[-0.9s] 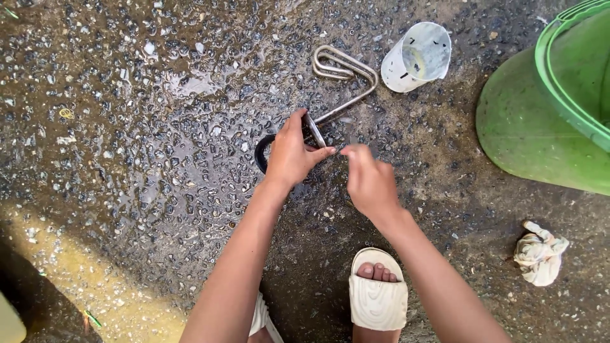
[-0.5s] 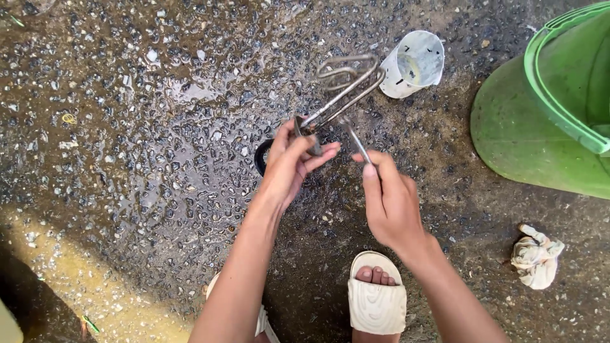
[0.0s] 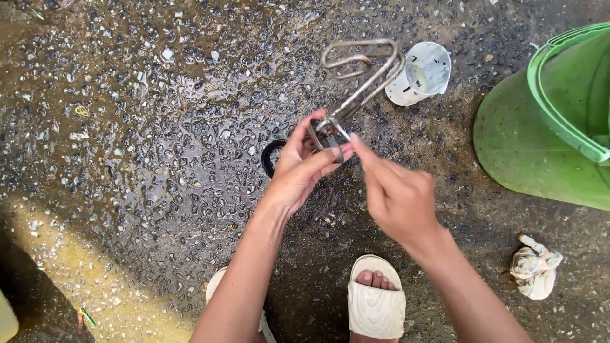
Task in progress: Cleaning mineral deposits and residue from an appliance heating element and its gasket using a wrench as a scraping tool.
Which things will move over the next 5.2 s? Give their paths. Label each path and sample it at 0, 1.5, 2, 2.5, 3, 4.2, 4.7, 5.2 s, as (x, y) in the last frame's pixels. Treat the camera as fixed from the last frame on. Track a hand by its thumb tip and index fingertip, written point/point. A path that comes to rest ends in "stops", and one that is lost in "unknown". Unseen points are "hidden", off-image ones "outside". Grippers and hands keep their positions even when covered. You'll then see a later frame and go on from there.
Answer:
looped metal heating element: (362, 91) (371, 89) (375, 85) (379, 84) (399, 83) (378, 73) (375, 72) (372, 67)
small metal wrench: (342, 132) (368, 137) (370, 138) (378, 131) (364, 136) (381, 130) (365, 132) (355, 122)
left hand: (338, 152)/(324, 112) (356, 154)/(327, 102) (356, 149)/(328, 96) (355, 148)/(329, 96) (362, 153)/(341, 88) (349, 141)/(323, 82) stops
right hand: (371, 163)/(351, 143) (398, 168)/(380, 140) (398, 170)/(377, 142) (407, 166)/(380, 136) (399, 169)/(379, 136) (393, 156)/(378, 121) (388, 148)/(371, 121) (388, 143)/(370, 112)

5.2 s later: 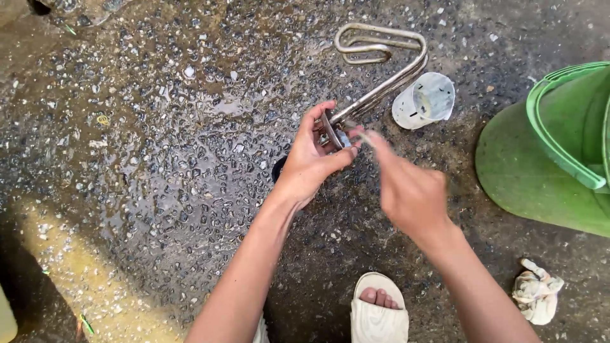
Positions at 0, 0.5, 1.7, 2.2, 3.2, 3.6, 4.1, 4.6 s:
looped metal heating element: (379, 91) (374, 91) (373, 92) (370, 96) (376, 96) (375, 98) (371, 101) (373, 91)
small metal wrench: (363, 137) (400, 137) (377, 126) (373, 129) (364, 134) (442, 131) (418, 120) (396, 125)
left hand: (356, 153)/(333, 103) (328, 123)/(335, 101) (304, 110)/(341, 108) (318, 117)/(339, 110) (330, 125)/(340, 107) (333, 125)/(341, 103) (334, 125)/(337, 103) (334, 113)/(338, 117)
right hand: (392, 158)/(377, 129) (411, 164)/(396, 133) (397, 161)/(389, 127) (400, 153)/(393, 116) (405, 157)/(405, 121) (406, 161)/(394, 138) (420, 155)/(418, 115) (407, 152)/(395, 120)

